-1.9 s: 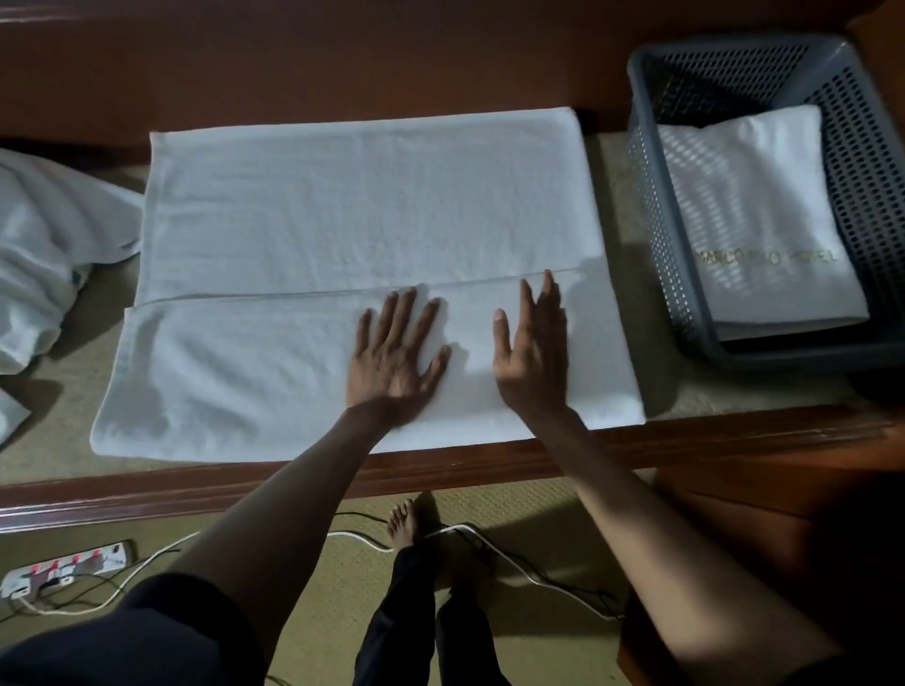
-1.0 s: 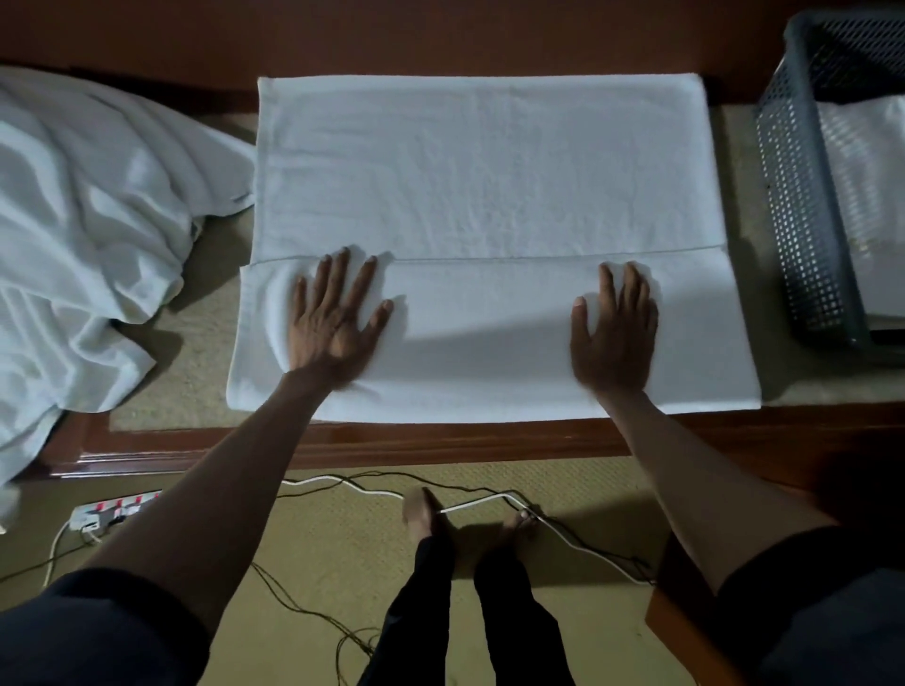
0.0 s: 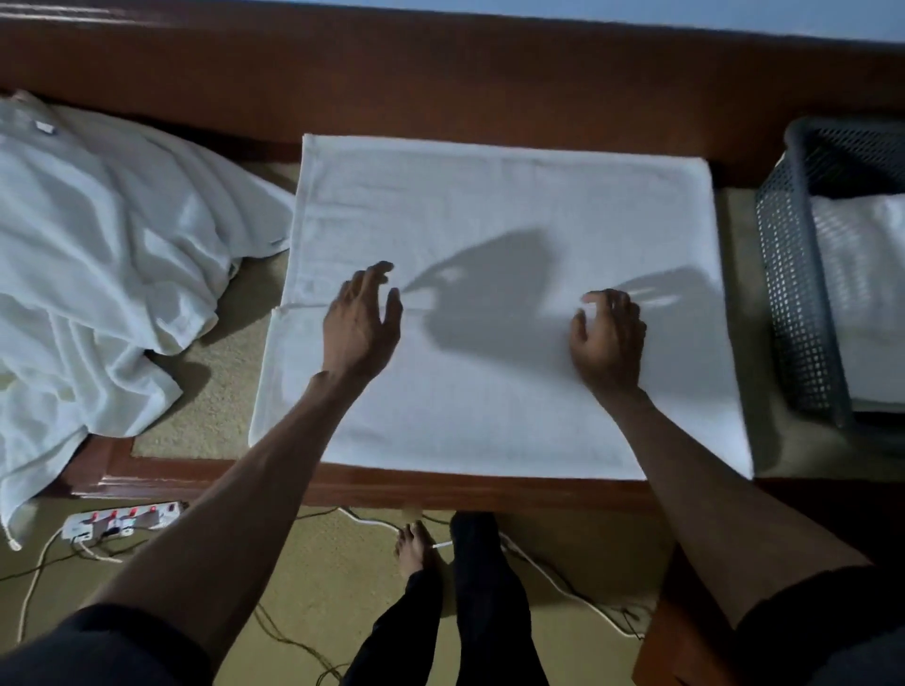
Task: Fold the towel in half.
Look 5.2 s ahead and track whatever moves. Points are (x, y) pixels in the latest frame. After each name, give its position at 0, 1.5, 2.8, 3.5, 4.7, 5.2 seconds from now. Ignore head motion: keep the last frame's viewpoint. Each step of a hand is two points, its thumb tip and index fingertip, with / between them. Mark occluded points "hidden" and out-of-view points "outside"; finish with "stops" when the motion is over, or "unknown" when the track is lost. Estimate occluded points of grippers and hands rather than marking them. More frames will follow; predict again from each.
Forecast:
white hotel towel with gold lettering: (502, 304) (513, 316) (510, 390) (509, 392) (504, 386) (504, 386)
left hand: (391, 290)/(387, 266) (413, 177)/(384, 156) (318, 433)/(307, 430) (306, 459)/(283, 437) (595, 335)/(583, 298) (593, 335)/(584, 298)
right hand: (587, 319)/(591, 307) (613, 177)/(648, 174) (668, 440)/(683, 452) (683, 459)/(709, 458) (722, 316)/(729, 306) (662, 339)/(674, 306)

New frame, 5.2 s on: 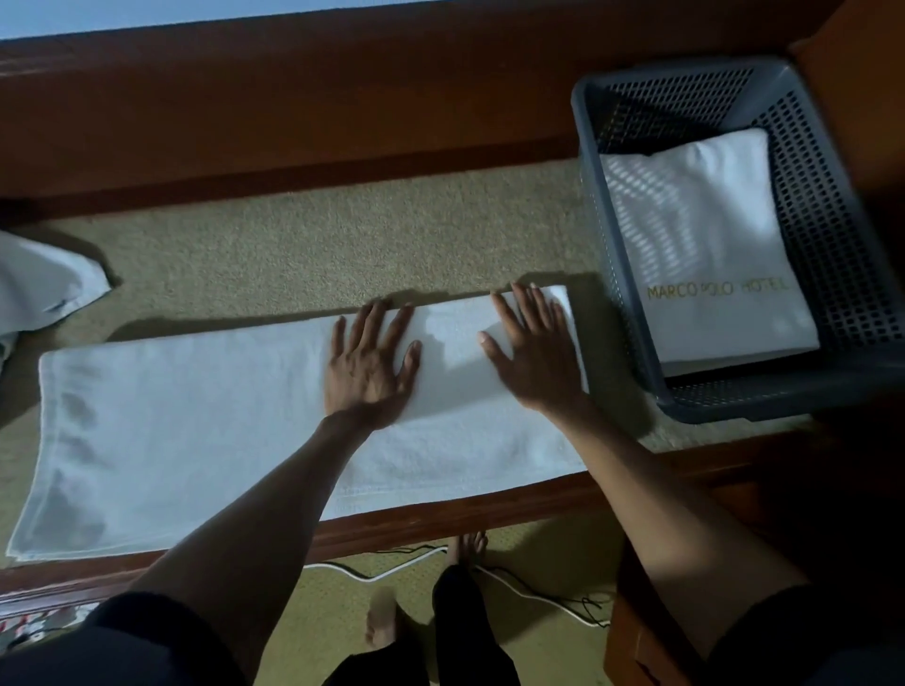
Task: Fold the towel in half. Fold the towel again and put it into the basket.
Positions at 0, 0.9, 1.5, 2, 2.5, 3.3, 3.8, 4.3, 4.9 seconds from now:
white hotel towel with gold lettering: (311, 417) (311, 417) (311, 417) (311, 417) (311, 417) (312, 430) (300, 456) (441, 412) (460, 394)
left hand: (410, 344)/(401, 305) (410, 343)/(399, 303) (170, 420)/(137, 380) (209, 390)/(197, 347) (89, 400)/(64, 361) (48, 429)/(71, 432) (98, 413)/(118, 379) (511, 359)/(472, 343) (414, 395)/(416, 391)
right hand: (487, 333)/(501, 295) (477, 347)/(497, 306) (423, 345)/(444, 311) (277, 379)/(292, 347) (257, 384)/(284, 346) (255, 384)/(284, 345) (349, 426)/(387, 377) (588, 378)/(560, 391) (549, 416)/(586, 391)

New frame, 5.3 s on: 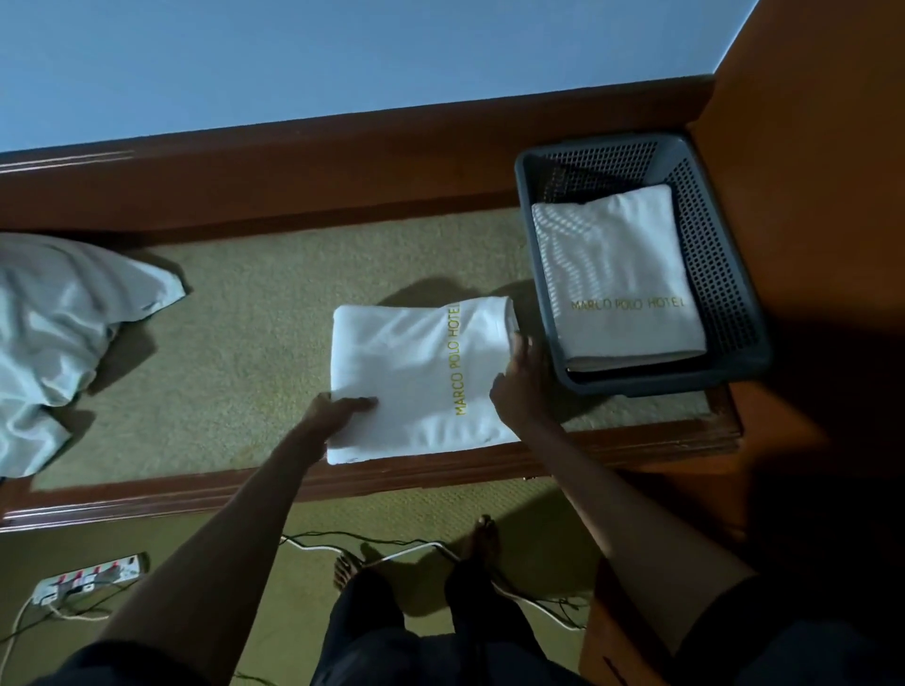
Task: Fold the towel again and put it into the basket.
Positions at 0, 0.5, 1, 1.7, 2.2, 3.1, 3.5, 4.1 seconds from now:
white hotel towel with gold lettering: (424, 379) (395, 371) (351, 325) (355, 325) (355, 325) (355, 325) (355, 330) (346, 309)
left hand: (379, 404)/(362, 404) (327, 398)/(332, 385) (302, 251)/(307, 231) (339, 285)/(327, 255) (329, 384)/(323, 346) (356, 383)/(364, 364) (292, 270)/(286, 297) (287, 242)/(298, 255)
right hand: (505, 381)/(513, 339) (438, 336)/(437, 313) (377, 240)/(378, 236) (362, 273)/(374, 242) (385, 370)/(392, 334) (420, 320)/(427, 318) (393, 266)/(407, 289) (390, 236)/(388, 243)

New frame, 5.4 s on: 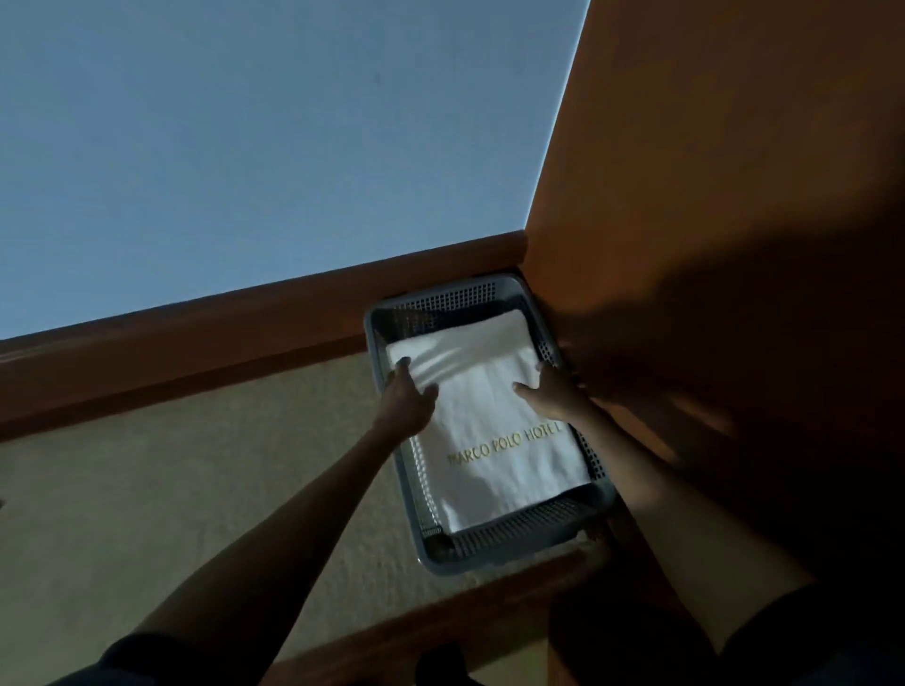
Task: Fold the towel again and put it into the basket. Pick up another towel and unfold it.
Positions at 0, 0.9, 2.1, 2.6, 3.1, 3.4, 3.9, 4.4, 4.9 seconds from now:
white hotel towel with gold lettering: (484, 420) (441, 406) stops
left hand: (437, 385)/(405, 363) (360, 409)/(362, 391) outside outside outside outside outside outside outside
right hand: (515, 383)/(543, 364) (435, 420)/(442, 414) outside outside outside outside outside outside outside

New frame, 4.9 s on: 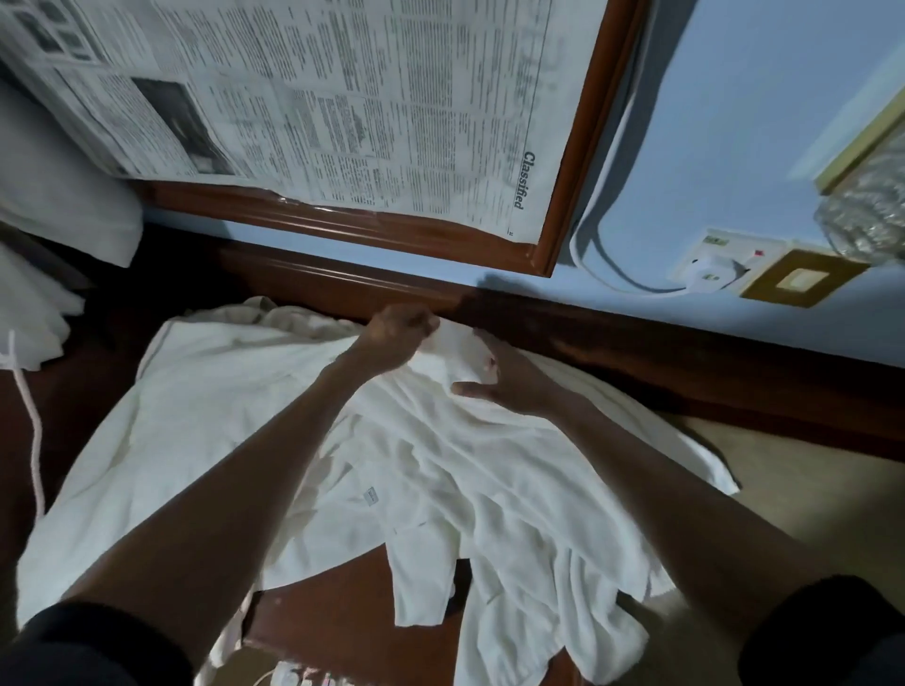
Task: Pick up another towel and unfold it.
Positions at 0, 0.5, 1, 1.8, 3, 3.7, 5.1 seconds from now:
white hotel towel with gold lettering: (488, 431) (544, 433) outside outside outside outside outside
left hand: (433, 322)/(429, 336) (543, 230)/(529, 270) outside unknown
right hand: (451, 386)/(476, 332) (601, 231)/(580, 278) outside unknown

